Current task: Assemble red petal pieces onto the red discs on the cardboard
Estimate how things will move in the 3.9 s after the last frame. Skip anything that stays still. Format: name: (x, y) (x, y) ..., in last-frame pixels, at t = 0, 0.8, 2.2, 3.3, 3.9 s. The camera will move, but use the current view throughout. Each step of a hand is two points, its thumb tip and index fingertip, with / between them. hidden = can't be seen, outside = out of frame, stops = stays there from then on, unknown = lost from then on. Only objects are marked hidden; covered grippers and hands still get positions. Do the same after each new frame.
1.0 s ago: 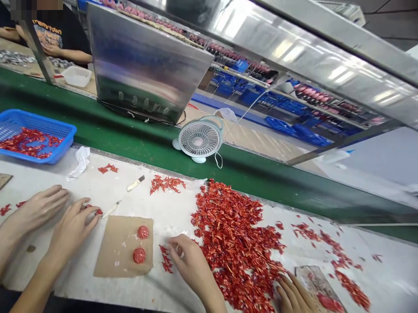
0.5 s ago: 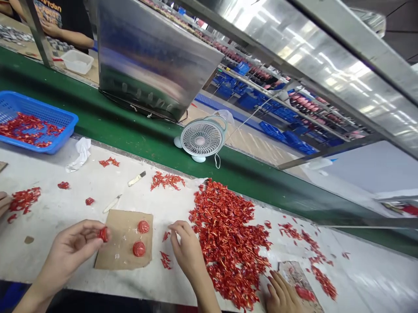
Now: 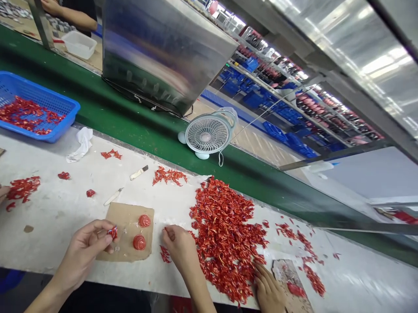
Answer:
red plastic flower piece: (113, 233) (116, 232) (139, 239) (171, 254) hidden
small red petal: hidden (156, 228) (144, 235) hidden hidden
left hand: (112, 232)/(112, 229) (116, 233)/(113, 237) (136, 243)/(138, 233) (102, 201)/(102, 190) (97, 199)/(99, 195)
right hand: (168, 231)/(167, 240) (159, 225)/(159, 231) (147, 233)/(144, 237) (176, 256)/(180, 252) (196, 262)/(199, 261)

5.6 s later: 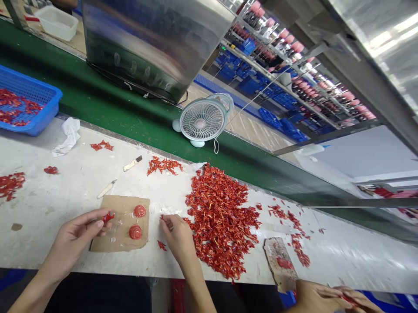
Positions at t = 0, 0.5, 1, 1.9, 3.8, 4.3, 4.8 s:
red plastic flower piece: (108, 218) (109, 222) (113, 224) (131, 230) hidden hidden hidden
red plastic flower piece: (51, 170) (51, 170) (51, 170) (51, 170) hidden hidden (94, 192)
small red petal: (162, 217) (154, 220) (145, 211) (136, 226) hidden hidden hidden
left hand: (103, 221)/(108, 211) (105, 225)/(110, 215) (111, 228)/(115, 217) (126, 234)/(128, 224) unknown
right hand: (165, 220)/(162, 222) (155, 219)/(155, 223) (147, 211)/(146, 215) (137, 225)/(137, 231) (191, 246)/(193, 246) (172, 248)/(168, 243) (172, 241)/(172, 238)

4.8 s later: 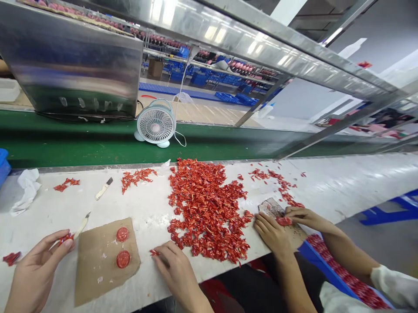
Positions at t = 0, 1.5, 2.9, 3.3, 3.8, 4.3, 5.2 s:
red plastic flower piece: (67, 238) (82, 240) (89, 241) (88, 242) (90, 249) (108, 261) (123, 260)
small red petal: (153, 252) (128, 231) (128, 228) (128, 232) (129, 238) (123, 252) hidden
left hand: (73, 239)/(68, 232) (85, 241)/(84, 233) (94, 242)/(92, 235) (92, 243)/(93, 236) (90, 254)/(93, 240) (109, 267)/(110, 255) (120, 271)/(118, 257)
right hand: (158, 256)/(156, 253) (129, 230)/(127, 234) (131, 230)/(129, 232) (129, 233)/(128, 237) (128, 234)/(133, 239) (119, 248)/(123, 256) (120, 265)/(128, 257)

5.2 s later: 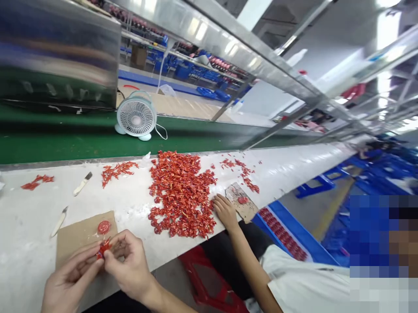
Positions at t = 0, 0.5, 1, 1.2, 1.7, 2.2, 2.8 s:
red plastic flower piece: (103, 250) (168, 237) hidden hidden hidden hidden hidden
small clear glue bottle: (146, 157) (146, 157) (146, 157) (146, 157) (143, 162) (121, 248) (118, 255)
right hand: (100, 254)/(108, 246) (174, 244)/(170, 238) (164, 203)/(163, 203) (149, 166)/(151, 165) (134, 165)/(140, 164) (123, 244)/(124, 248) (116, 246)/(128, 242)

